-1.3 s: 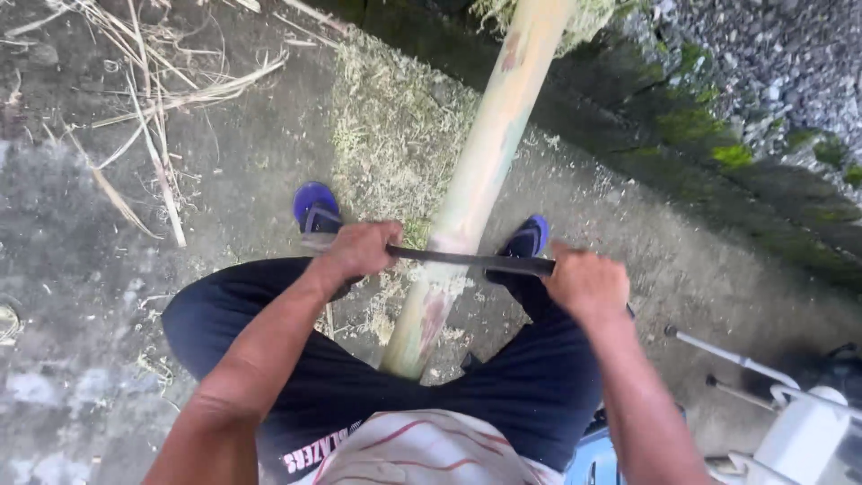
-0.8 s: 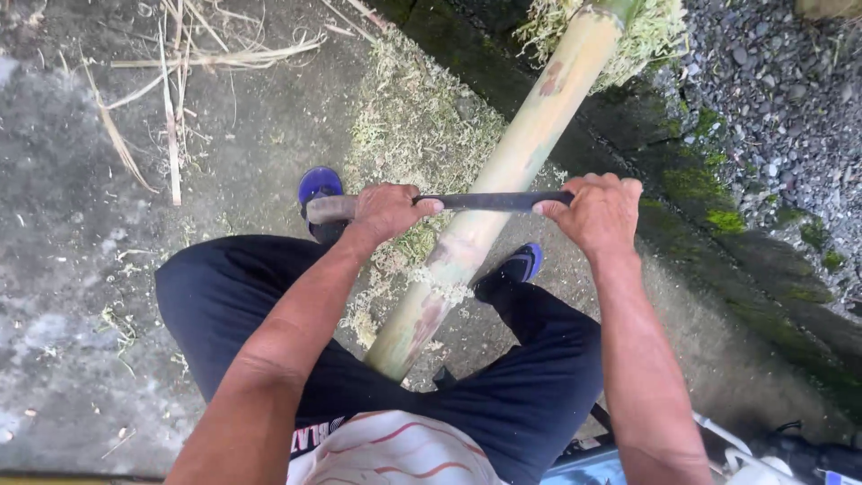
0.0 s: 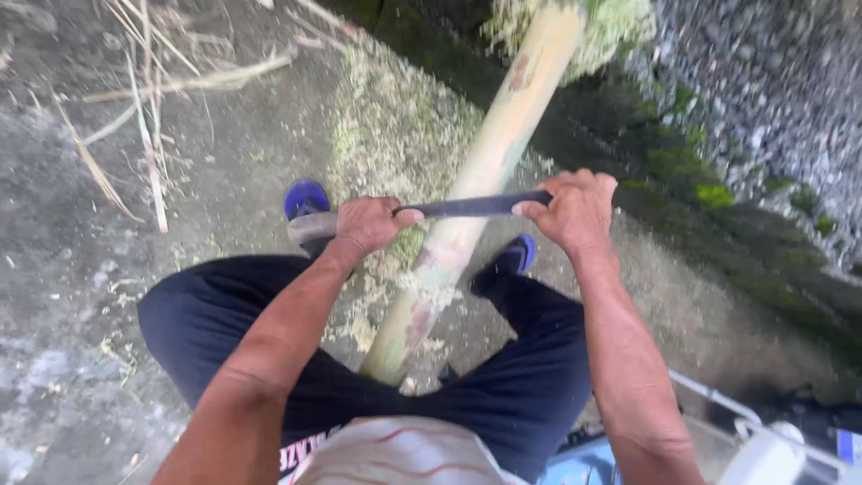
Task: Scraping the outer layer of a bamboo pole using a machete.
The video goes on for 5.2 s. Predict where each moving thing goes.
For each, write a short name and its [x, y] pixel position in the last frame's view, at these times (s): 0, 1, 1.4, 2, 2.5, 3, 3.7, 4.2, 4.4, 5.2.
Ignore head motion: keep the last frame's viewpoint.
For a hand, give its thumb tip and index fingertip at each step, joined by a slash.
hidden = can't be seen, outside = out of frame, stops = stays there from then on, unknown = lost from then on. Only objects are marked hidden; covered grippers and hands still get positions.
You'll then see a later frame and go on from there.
left hand: [415, 233]/[393, 230] [418, 252]/[390, 266] [426, 230]/[391, 238] [419, 232]/[388, 237] [423, 218]/[390, 219] [413, 249]/[387, 248] [416, 271]/[390, 266] [379, 273]/[373, 268] [385, 274]/[375, 272] [394, 256]/[389, 253]
right hand: [512, 223]/[535, 209] [512, 253]/[535, 238] [521, 235]/[538, 220] [510, 233]/[530, 221] [507, 245]/[524, 234] [504, 263]/[529, 249] [507, 297]/[532, 285] [517, 324]/[515, 302] [521, 321]/[513, 293] [541, 292]/[534, 269]

